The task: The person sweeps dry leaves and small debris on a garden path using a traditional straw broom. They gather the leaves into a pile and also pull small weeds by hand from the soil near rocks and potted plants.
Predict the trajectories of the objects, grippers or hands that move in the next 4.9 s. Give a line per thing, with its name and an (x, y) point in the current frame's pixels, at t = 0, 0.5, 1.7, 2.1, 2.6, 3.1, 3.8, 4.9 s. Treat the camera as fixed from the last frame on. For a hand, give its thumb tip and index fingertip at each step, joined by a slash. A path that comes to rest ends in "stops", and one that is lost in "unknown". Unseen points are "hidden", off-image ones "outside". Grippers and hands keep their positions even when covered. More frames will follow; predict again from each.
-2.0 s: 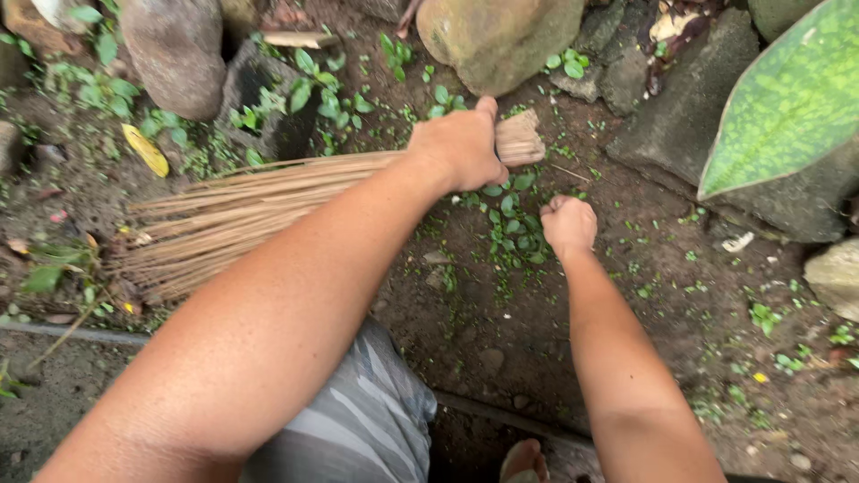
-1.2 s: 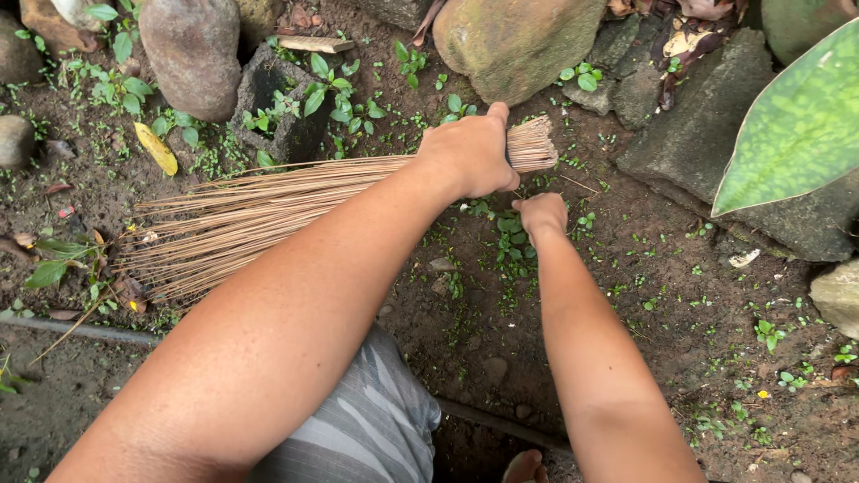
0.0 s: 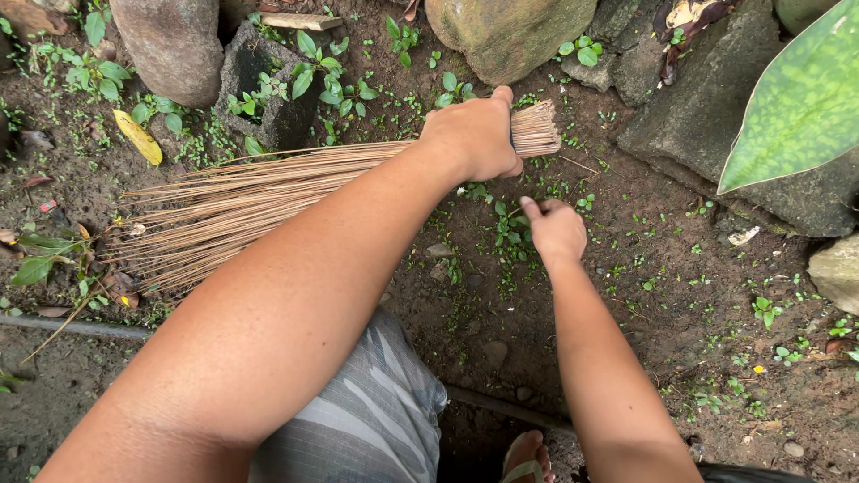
small leafy green weed: (510, 233) (509, 233) (513, 242) (516, 243) (541, 251) (564, 254) (540, 250) (573, 282)
left hand: (511, 172)/(498, 104) (510, 175)/(497, 115) (509, 178)/(501, 111) (508, 179)/(502, 109) (508, 182)/(503, 118) (505, 186)/(503, 124) stops
right hand: (526, 204)/(538, 214) (525, 222)/(528, 215) (525, 223)/(548, 232) (535, 228)/(547, 225) (537, 253)/(552, 253) (559, 254)/(590, 247) (529, 261)/(560, 233) (508, 251)/(524, 257)

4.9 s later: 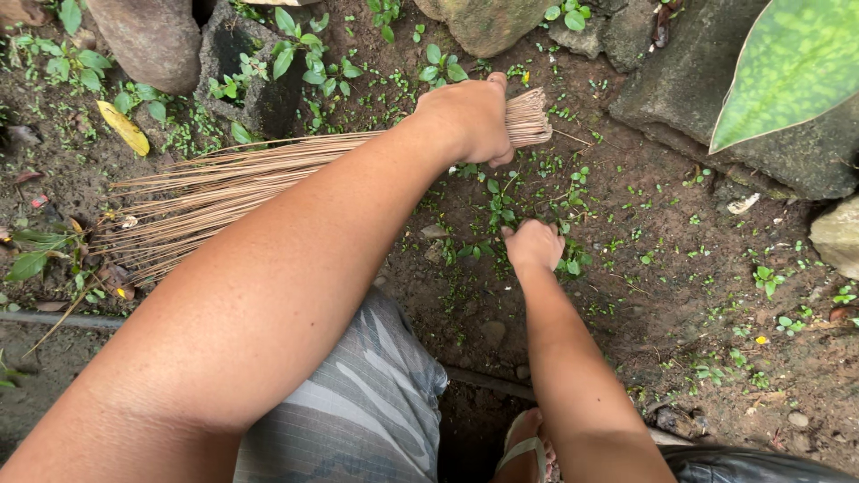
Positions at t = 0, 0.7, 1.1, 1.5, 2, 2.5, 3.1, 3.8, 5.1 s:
straw stick broom: (322, 174) (321, 169) (321, 173) (320, 170) (322, 172) (311, 162) (286, 127) (284, 126) (251, 126)
left hand: (491, 162)/(490, 89) (494, 163)/(493, 86) (494, 161)/(492, 91) (492, 159)/(493, 81) (490, 162)/(493, 85) (488, 142)/(482, 71) (459, 68)/outside (454, 67)/outside (420, 63)/outside
right hand: (504, 230)/(521, 235) (503, 184)/(520, 204) (504, 201)/(512, 199) (519, 212)/(525, 213) (494, 213)/(508, 215) (506, 205)/(509, 210) (474, 158)/(470, 165) (488, 191)/(491, 196) (470, 105)/(460, 106)

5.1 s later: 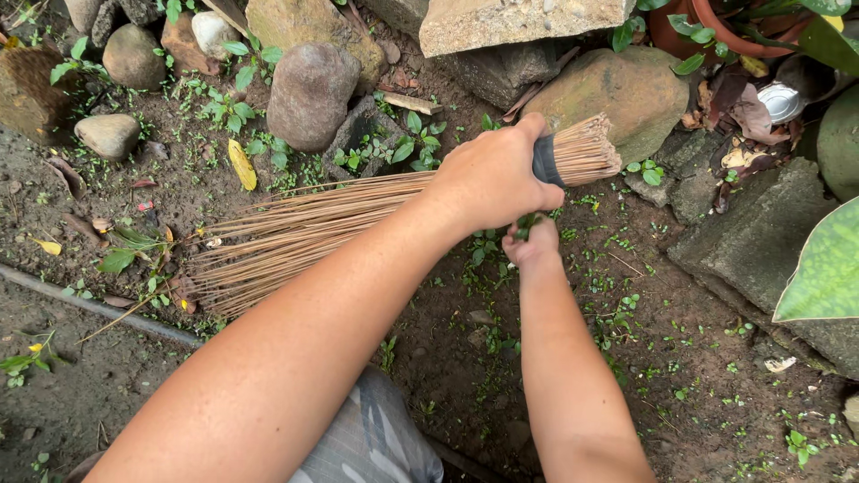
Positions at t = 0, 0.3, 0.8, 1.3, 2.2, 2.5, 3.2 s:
straw stick broom: (400, 211) (403, 213) (407, 211) (388, 220) (238, 269) (245, 260) (257, 252)
left hand: (555, 202)/(538, 142) (558, 202)/(540, 134) (562, 203)/(542, 139) (571, 227)/(568, 167) (390, 218)/(364, 177) (389, 198)/(354, 156) (401, 194)/(367, 148)
right hand: (536, 214)/(526, 213) (534, 233)/(531, 237) (531, 245)/(528, 248) (500, 284)/(493, 281) (479, 252)/(495, 227) (487, 246)/(491, 239) (478, 251)/(484, 249)

